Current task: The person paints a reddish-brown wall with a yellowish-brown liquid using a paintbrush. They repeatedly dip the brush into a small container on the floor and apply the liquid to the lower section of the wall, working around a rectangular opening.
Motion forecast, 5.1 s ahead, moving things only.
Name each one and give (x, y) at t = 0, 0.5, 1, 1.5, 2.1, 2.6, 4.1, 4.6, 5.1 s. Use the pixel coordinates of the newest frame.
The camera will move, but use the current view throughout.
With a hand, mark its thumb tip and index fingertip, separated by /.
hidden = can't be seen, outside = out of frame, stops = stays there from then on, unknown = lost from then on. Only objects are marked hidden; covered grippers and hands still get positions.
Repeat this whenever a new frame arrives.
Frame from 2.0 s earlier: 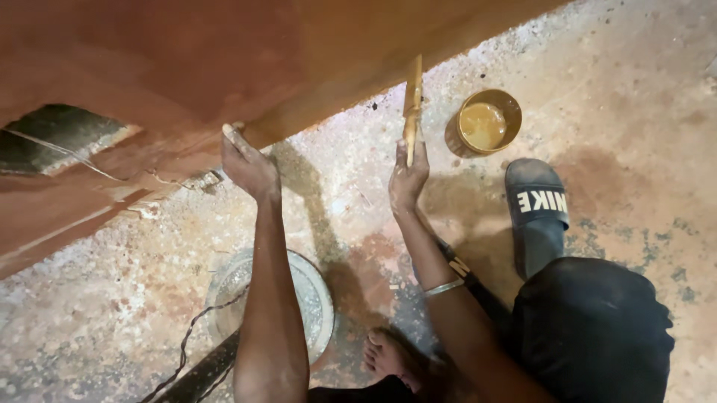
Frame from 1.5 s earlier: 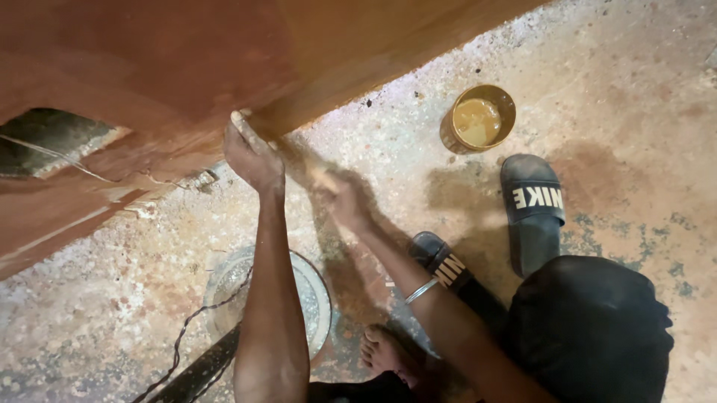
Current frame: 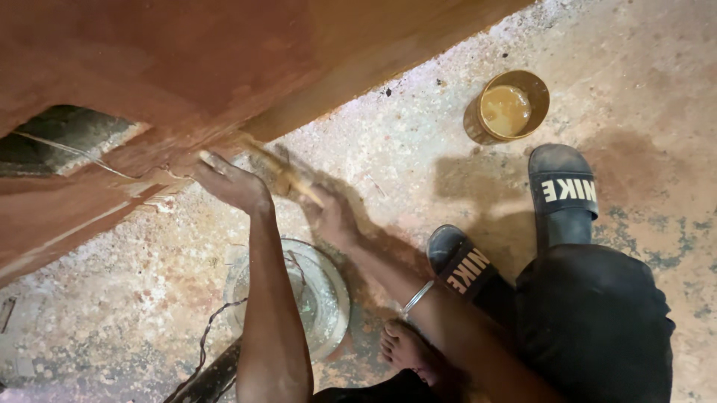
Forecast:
paintbrush: (282, 169) (401, 120) (316, 141) (340, 134) (417, 108) (351, 130) (288, 153) (409, 106) (320, 136)
left hand: (208, 154)/(206, 150) (216, 146)/(222, 137) (213, 138)/(220, 141) (266, 130)/(266, 127) (275, 120)/(277, 121) (252, 123)/(260, 128) (218, 144)/(227, 137) stops
right hand: (309, 200)/(305, 181) (383, 151)/(400, 131) (336, 172)/(336, 155) (354, 166)/(353, 149) (406, 139)/(422, 122) (359, 161)/(365, 143) (320, 185)/(317, 165) (393, 145)/(399, 132) (333, 169)/(330, 150)

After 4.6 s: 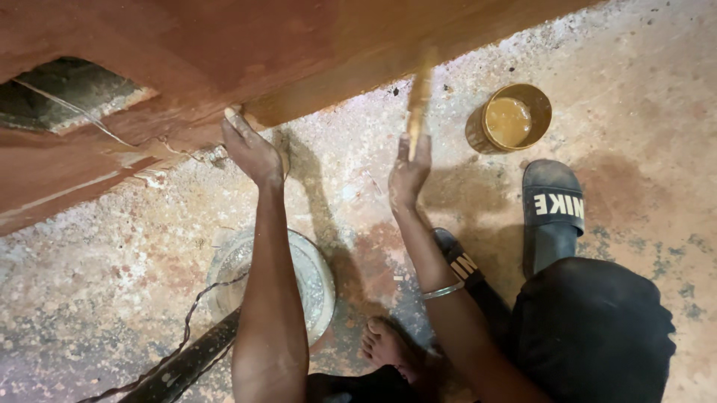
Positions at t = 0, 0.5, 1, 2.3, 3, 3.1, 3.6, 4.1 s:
paintbrush: (418, 106) (329, 124) (324, 131) (361, 113) (367, 168) (431, 144) (552, 111) (543, 110)
small round paint container: (510, 119) (510, 119) (510, 119) (510, 119) (510, 119) (510, 119) (510, 119) (550, 121)
left hand: (232, 117)/(239, 111) (228, 117)/(235, 110) (227, 120)/(235, 112) (223, 119)/(232, 112) (269, 74)/(270, 78) (311, 62)/(311, 64) (475, 114)/(466, 109) (506, 107)/(497, 107)
right hand: (398, 142)/(405, 130) (337, 159)/(337, 139) (342, 172)/(343, 151) (358, 150)/(369, 133) (391, 161)/(383, 154) (438, 121)/(431, 114) (573, 111)/(582, 93) (576, 103)/(567, 98)

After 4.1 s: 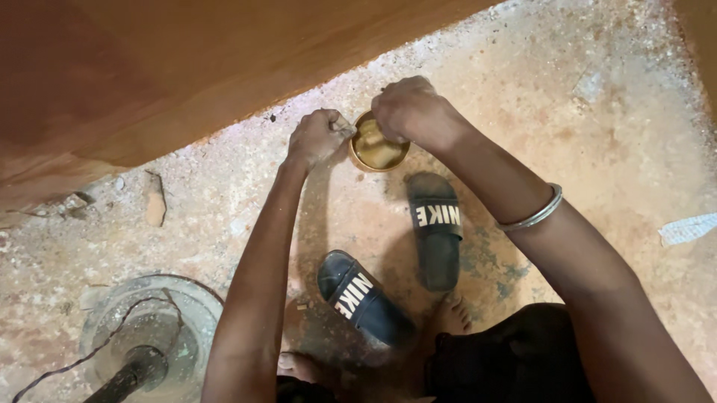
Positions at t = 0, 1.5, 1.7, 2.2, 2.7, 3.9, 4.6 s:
paintbrush: (379, 132) (321, 157) (331, 158) (343, 161) (318, 151) (224, 108) (151, 159)
small round paint container: (379, 142) (304, 159) (305, 160) (311, 159) (298, 161) (308, 160) (308, 160)
left hand: (351, 131)/(345, 131) (282, 173)/(272, 179) (283, 179)/(273, 176) (291, 177)/(264, 176) (286, 189)/(258, 177) (161, 157)/(147, 148) (106, 166)/(86, 150)
right hand: (401, 126)/(396, 122) (371, 145)/(342, 139) (380, 147)/(352, 138) (393, 143)/(362, 141) (358, 126)/(356, 133) (268, 124)/(268, 110) (188, 182)/(187, 158)

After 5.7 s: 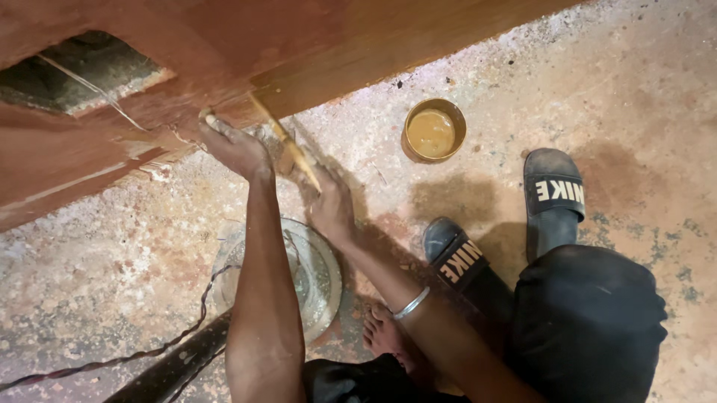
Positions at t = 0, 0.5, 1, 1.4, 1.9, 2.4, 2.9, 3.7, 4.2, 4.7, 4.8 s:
paintbrush: (285, 138) (338, 106) (291, 139) (387, 95) (280, 150) (384, 100) (307, 116) (302, 122) (284, 142) (355, 122) (361, 118)
left hand: (217, 120)/(210, 111) (216, 122)/(213, 113) (218, 116)/(218, 108) (219, 110)/(223, 105) (217, 113)/(224, 104) (226, 114)/(229, 106) (213, 116)/(215, 104) (203, 123)/(210, 111) (205, 124)/(209, 116) (211, 125)/(210, 116) (213, 126)/(213, 117)
right hand: (307, 182)/(311, 162) (345, 154)/(351, 143) (315, 176)/(314, 158) (377, 142)/(388, 123) (306, 185)/(302, 162) (370, 148)/(382, 130) (324, 161)/(324, 142) (320, 167)/(317, 148) (306, 179)/(303, 156) (343, 159)/(361, 137) (343, 160)/(359, 139)

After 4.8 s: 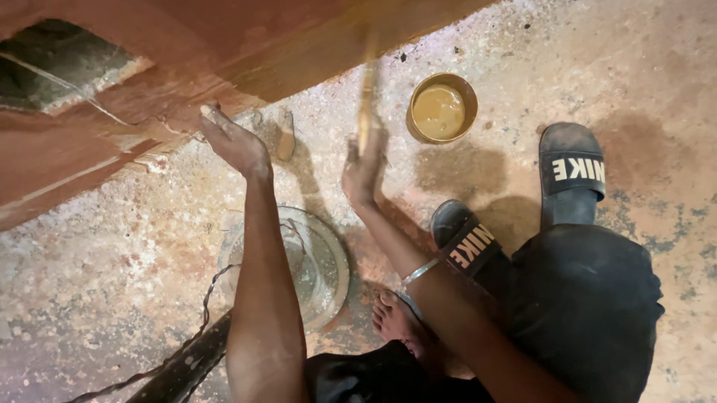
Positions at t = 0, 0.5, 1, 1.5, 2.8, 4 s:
paintbrush: (366, 95) (281, 120) (326, 103) (320, 106) (292, 129) (347, 107)
left hand: (211, 114)/(211, 104) (206, 115)/(200, 105) (206, 113)/(216, 103) (210, 110)/(216, 102) (211, 114)/(220, 108) (249, 104)/(245, 99)
right hand: (349, 143)/(365, 118) (306, 161)/(306, 136) (333, 143)/(336, 123) (330, 143)/(334, 117) (303, 164)/(306, 144) (353, 141)/(361, 124)

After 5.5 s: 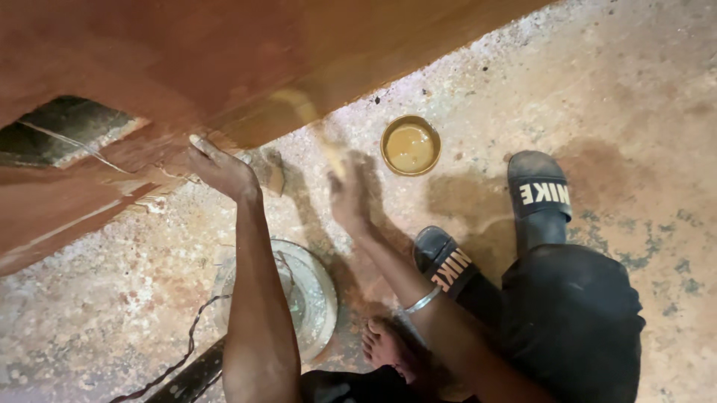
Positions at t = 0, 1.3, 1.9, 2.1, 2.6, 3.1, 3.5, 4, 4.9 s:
paintbrush: (316, 125) (298, 170) (423, 147) (434, 150) (410, 142) (461, 165) (456, 140) (484, 136) (326, 25)
small round paint container: (410, 146) (410, 146) (410, 146) (410, 146) (421, 160) (394, 153) (384, 148) (353, 166) (353, 166)
left hand: (198, 141)/(211, 139) (198, 129)/(208, 125) (325, 127)/(317, 135) (358, 163)/(351, 158) (386, 137)/(375, 134) (400, 142)/(390, 126) (397, 135)/(386, 128) (392, 124)/(374, 119) (229, 51)/(186, 5)
right hand: (331, 172)/(340, 149) (327, 198)/(318, 172) (432, 114)/(435, 110) (438, 135)/(436, 128) (422, 131)/(430, 136) (549, 179)/(483, 163) (519, 170)/(499, 146) (547, 133)/(536, 137) (364, 106)/(357, 96)

